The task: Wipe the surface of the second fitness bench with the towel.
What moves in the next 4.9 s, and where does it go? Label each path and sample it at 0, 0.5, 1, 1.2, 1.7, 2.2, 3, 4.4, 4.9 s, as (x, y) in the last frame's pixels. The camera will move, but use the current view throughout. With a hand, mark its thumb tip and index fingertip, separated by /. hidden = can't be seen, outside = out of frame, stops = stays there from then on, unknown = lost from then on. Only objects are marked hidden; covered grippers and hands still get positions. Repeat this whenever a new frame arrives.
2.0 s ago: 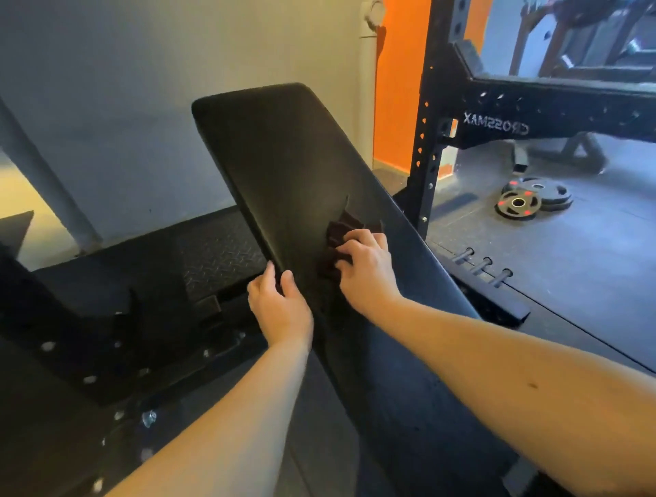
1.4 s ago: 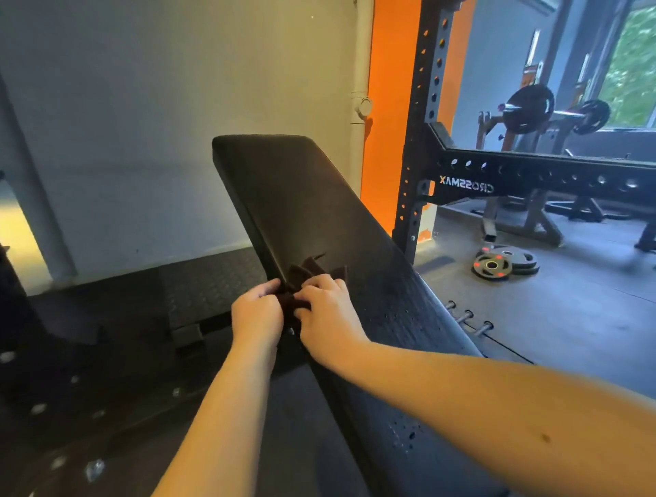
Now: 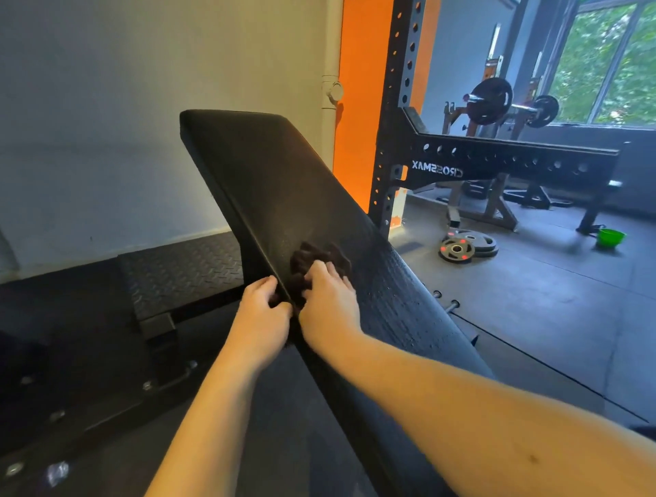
dark brown towel: (317, 260) (339, 244) (330, 256) (368, 247) (350, 262) (363, 260) (381, 258) (327, 288) (328, 298)
left hand: (288, 299)/(284, 269) (288, 304)/(278, 270) (310, 301)/(302, 286) (306, 306)/(278, 274) (304, 308)/(283, 281) (300, 301)/(274, 272) (286, 308)/(274, 283) (289, 314)/(284, 287) (292, 307)/(289, 289)
right hand: (309, 296)/(306, 281) (344, 267)/(335, 247) (321, 285)/(319, 256) (370, 267)/(366, 249) (327, 291)/(331, 280) (396, 261)/(397, 261) (358, 273)/(364, 264) (303, 326)/(312, 295) (294, 334)/(304, 298)

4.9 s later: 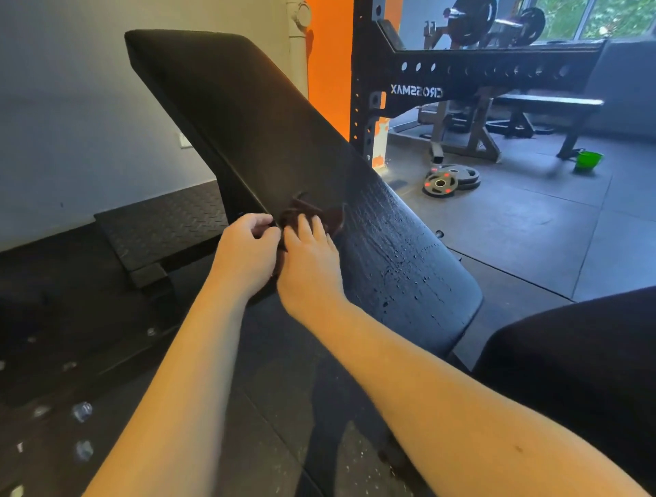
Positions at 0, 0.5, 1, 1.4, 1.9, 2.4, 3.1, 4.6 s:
dark brown towel: (312, 215) (330, 248) (384, 205) (410, 201) (361, 186) (416, 214) (435, 240) (413, 265)
left hand: (276, 224)/(272, 210) (283, 229)/(282, 219) (305, 235)/(292, 216) (324, 241)/(308, 218) (328, 247)/(311, 221) (328, 250)/(310, 220) (352, 263)/(330, 233) (342, 255)/(347, 236)
right hand: (282, 251)/(288, 219) (302, 286)/(304, 259) (353, 228)/(352, 206) (399, 224)/(392, 220) (356, 215)/(349, 197) (390, 225)/(385, 221) (405, 250)/(398, 240) (383, 278)/(380, 261)

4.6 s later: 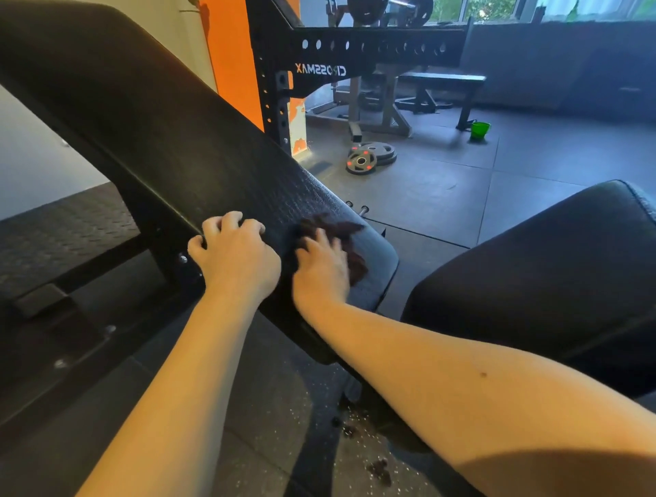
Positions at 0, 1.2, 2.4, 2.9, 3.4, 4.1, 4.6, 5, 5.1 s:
dark brown towel: (331, 240) (289, 271) (289, 281) (301, 251) (342, 298) (327, 298) (358, 286) (346, 290) (354, 278)
left hand: (257, 240)/(262, 221) (281, 240)/(279, 207) (302, 226)/(299, 223) (233, 232)/(210, 206) (222, 238)/(190, 207) (227, 242)/(197, 212) (229, 243)/(202, 212) (230, 244)/(209, 214) (230, 244)/(208, 215)
right hand: (304, 256)/(300, 241) (303, 216)/(281, 235) (310, 222)/(286, 237) (269, 257)/(258, 250) (331, 321)/(324, 295) (301, 326)/(299, 292) (346, 295)/(357, 271) (332, 297)/(339, 268) (336, 274)/(345, 250)

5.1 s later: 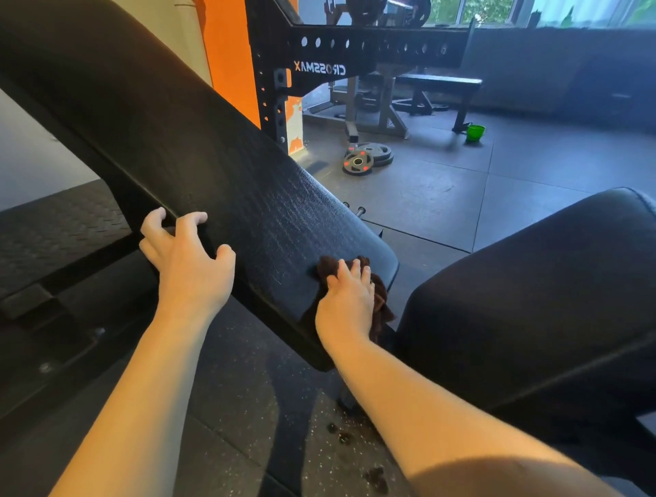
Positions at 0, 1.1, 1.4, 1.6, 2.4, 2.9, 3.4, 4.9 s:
dark brown towel: (354, 282) (345, 244) (283, 258) (341, 235) (247, 241) (209, 221) (148, 191) outside
left hand: (226, 246)/(204, 216) (212, 244)/(197, 215) (203, 237)/(179, 208) (205, 235)/(165, 207) (173, 232)/(169, 222) (172, 240)/(173, 222) (145, 181)/(107, 163) outside
right hand: (335, 278)/(344, 253) (329, 246)/(332, 225) (265, 262)/(260, 232) (327, 237)/(326, 215) (231, 246)/(217, 218) (206, 224)/(191, 201) (132, 157)/(120, 165) (27, 111)/outside

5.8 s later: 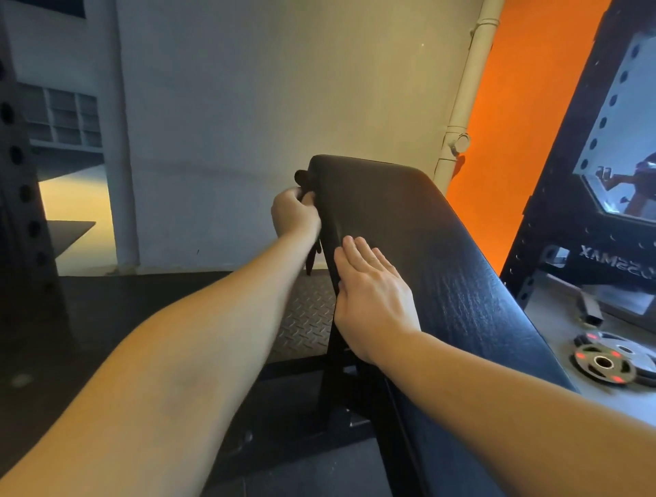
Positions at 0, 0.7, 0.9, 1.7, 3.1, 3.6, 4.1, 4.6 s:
dark brown towel: (306, 188) (323, 222) (317, 215) (329, 258) (379, 304) (412, 460) (398, 428) outside
left hand: (306, 190)/(312, 195) (324, 227)/(324, 230) (317, 222)/(324, 227) (330, 268)/(335, 268) (386, 308)/(375, 300) (426, 464)/(422, 463) (397, 434)/(392, 426) outside
right hand: (340, 278)/(337, 237) (396, 267)/(368, 251) (384, 284)/(364, 276) (429, 320)/(404, 288) (435, 332)/(417, 330) (428, 385)/(410, 374) (445, 401)/(421, 394) (445, 439)/(422, 428)

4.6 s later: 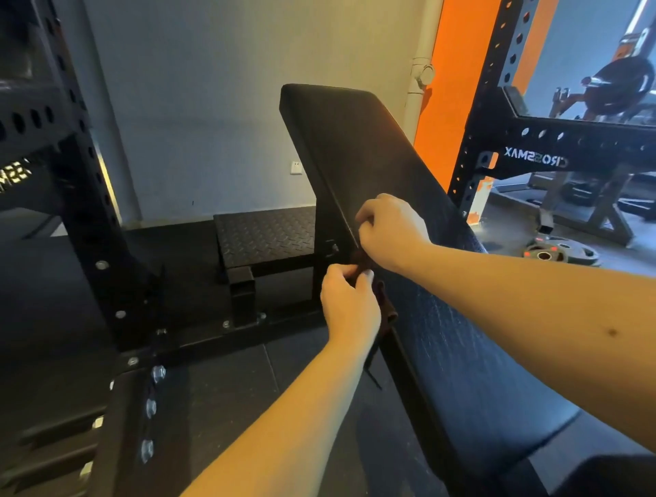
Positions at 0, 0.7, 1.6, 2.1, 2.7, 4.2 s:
dark brown towel: (372, 284) (383, 317) (369, 288) (376, 314) (396, 389) (388, 326)
left hand: (363, 266)/(358, 263) (384, 305)/(377, 304) (368, 292)/(372, 290) (378, 311)/(375, 308) (386, 365)/(386, 366) (375, 301)/(361, 294)
right hand: (365, 219)/(355, 219) (380, 226)/(367, 216) (390, 238)/(377, 225) (389, 249)/(376, 234) (388, 258)/(377, 235) (392, 280)/(392, 283)

